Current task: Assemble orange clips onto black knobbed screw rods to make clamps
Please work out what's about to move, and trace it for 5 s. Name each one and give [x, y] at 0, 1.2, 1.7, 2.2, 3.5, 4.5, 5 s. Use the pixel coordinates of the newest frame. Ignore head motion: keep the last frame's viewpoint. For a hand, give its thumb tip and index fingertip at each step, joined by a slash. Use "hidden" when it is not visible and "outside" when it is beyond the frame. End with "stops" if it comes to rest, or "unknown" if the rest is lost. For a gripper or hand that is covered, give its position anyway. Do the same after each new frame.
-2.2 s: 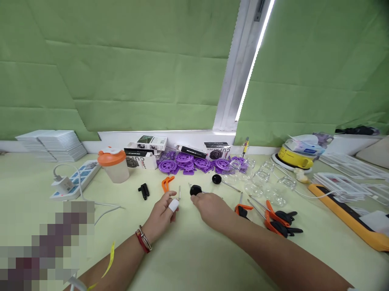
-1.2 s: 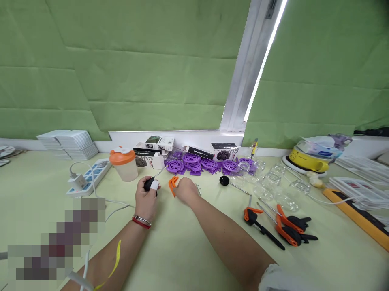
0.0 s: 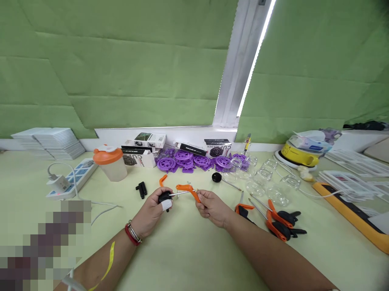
black knobbed screw rod: [165, 197] [156, 199] [169, 217] [168, 213] [163, 200] [166, 204] [172, 208]
orange clip: [189, 190] [170, 195] [182, 219] [181, 213] [174, 195] [179, 199] [185, 206]
black L-shaped handle: [140, 191] [140, 191] [155, 206] [174, 226] [196, 221] stops
small metal pin: hidden [187, 188] [187, 188] [187, 188] hidden hidden [202, 183]
left hand: [173, 201]/[173, 192] [155, 187]/[165, 185] [170, 200]/[181, 203] [168, 197]/[178, 198] [163, 193]/[167, 182] [166, 193]/[171, 191] [171, 196]/[180, 195]
right hand: [197, 194]/[197, 198] [172, 200]/[174, 205] unknown

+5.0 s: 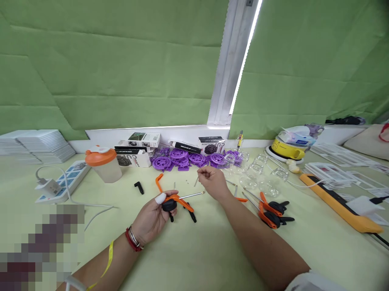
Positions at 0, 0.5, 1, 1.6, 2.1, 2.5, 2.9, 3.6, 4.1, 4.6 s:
black knobbed screw rod: [169, 205] [181, 216] [178, 213] [165, 198] [165, 197] [165, 196] stops
orange clip: [181, 202] [192, 213] [175, 207] [170, 189] [170, 189] [170, 186] [170, 186] [169, 188] [169, 186] [169, 183]
black L-shaped handle: [193, 216] [193, 216] [193, 216] [190, 211] [181, 212] [180, 208] [177, 209] [174, 211] [178, 208] [180, 204]
small metal pin: [197, 179] [181, 199] [177, 194] [174, 189] [174, 193] [174, 192] stops
left hand: [168, 194]/[177, 192] [179, 203]/[189, 205] [175, 200]/[184, 200] [161, 193]/[166, 190] [162, 194]/[166, 190] [161, 192]/[166, 185] [160, 191]/[165, 182] [159, 192]/[164, 186] [160, 192]/[164, 182] [162, 191]/[166, 181]
right hand: [199, 176]/[197, 174] [181, 189]/[180, 188] [179, 204]/[174, 212] [190, 210]/[197, 209] [184, 215]/[184, 216] [183, 211]/[183, 214] [180, 213]/[181, 217] [178, 216]/[179, 218] [181, 212]/[179, 214] [184, 208]/[181, 209]

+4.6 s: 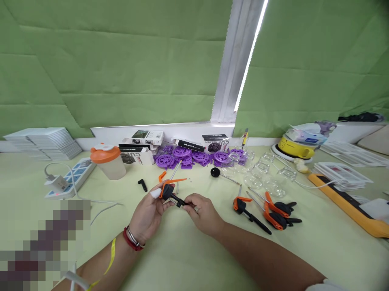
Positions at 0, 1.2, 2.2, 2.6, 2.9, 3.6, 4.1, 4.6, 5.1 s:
black knobbed screw rod: [167, 192] [169, 192] [167, 192] [172, 189] [173, 190] [175, 195] [175, 204] [175, 217] [176, 216]
orange clip: [172, 181] [175, 181] [173, 188] [170, 198] [168, 188] [170, 195] [172, 200] [161, 229] [161, 228]
black L-shaped handle: [183, 203] [184, 203] [178, 220] [179, 218] [181, 220] [182, 219] [180, 219] [172, 209] [172, 208]
left hand: [165, 188]/[169, 178] [165, 189]/[169, 177] [165, 195]/[165, 189] [188, 232]/[168, 178] [188, 237]/[175, 180] [188, 227]/[177, 185] [187, 228]/[179, 187] [176, 199]/[182, 199] [176, 197]/[183, 199]
right hand: [187, 206]/[184, 207] [187, 208]/[185, 207] [174, 217]/[178, 215] [177, 215]/[176, 213] [179, 212]/[177, 213] [180, 210]/[179, 213] [180, 211]/[181, 216] [193, 182]/[193, 180] [195, 184]/[193, 186]

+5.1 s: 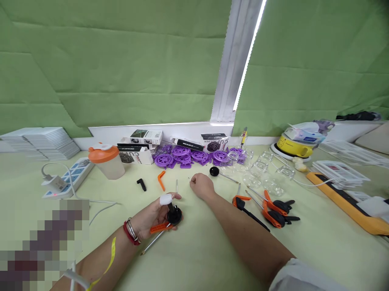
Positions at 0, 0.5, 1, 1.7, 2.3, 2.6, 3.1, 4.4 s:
left hand: [175, 196]/[182, 198] [176, 196]/[183, 200] [178, 198]/[181, 203] [179, 199]/[183, 203] [179, 201]/[185, 205] [179, 201]/[184, 205] stops
right hand: [194, 183]/[192, 185] [181, 196]/[180, 195] [176, 209]/[174, 205] [175, 213]/[174, 208] [175, 218]/[174, 206] [175, 219]/[175, 209] [178, 221]/[177, 208] [176, 216]/[180, 208]

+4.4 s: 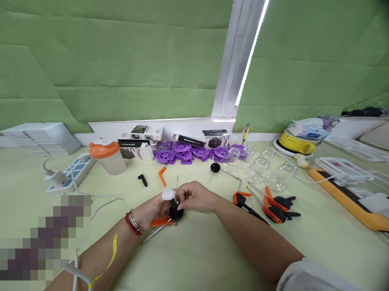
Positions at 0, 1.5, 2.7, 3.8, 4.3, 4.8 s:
black knobbed screw rod: [176, 213] [176, 213] [176, 213] [176, 213] [176, 213] [177, 204]
black L-shaped handle: [173, 205] [173, 203] [173, 204] [174, 203] [172, 203] [169, 195]
left hand: [177, 192]/[184, 203] [177, 191]/[185, 199] [178, 191]/[183, 202] [178, 192]/[182, 201] [177, 190]/[186, 200] [169, 183]/[185, 191]
right hand: [177, 211]/[181, 203] [177, 212]/[177, 204] [179, 208]/[179, 205] [180, 207]/[178, 205] [180, 207]/[178, 203] [177, 194]/[180, 195]

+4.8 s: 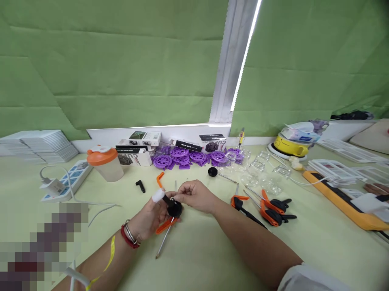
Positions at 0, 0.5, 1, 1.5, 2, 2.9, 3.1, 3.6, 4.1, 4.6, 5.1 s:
black knobbed screw rod: [175, 209] [182, 198] [213, 195] stops
orange clip: [164, 226] [192, 206] [226, 196] [225, 196] [217, 198] stops
black L-shaped handle: [167, 200] [191, 233] [219, 207] [221, 206] [225, 213] stops
black knobbed screw rod: [212, 171] [212, 171] [212, 171] [212, 171] [211, 171] [192, 174] [168, 185] [132, 187] [136, 188] [155, 195] [164, 204]
orange clip: [159, 179] [159, 179] [159, 179] [159, 179] [159, 179] [159, 179] [159, 179] [158, 180] [172, 167] [187, 183] [179, 200]
left hand: [167, 189]/[183, 196] [193, 251]/[183, 192] [183, 213]/[182, 219] [183, 211]/[172, 221] [183, 210]/[169, 220] [174, 202]/[167, 211] [164, 194]/[164, 184] [138, 179]/[137, 181] [141, 179]/[142, 182] [157, 187]/[161, 190] [175, 206]/[173, 197]
right hand: [174, 199]/[178, 201] [181, 220]/[193, 225] [224, 210]/[221, 213] [233, 208]/[225, 206] [220, 179]/[213, 175] [200, 174]/[194, 175] [176, 186]/[170, 181] [161, 188]/[162, 186] [177, 173]/[179, 179] [194, 192]/[197, 199] [189, 205]/[192, 210]

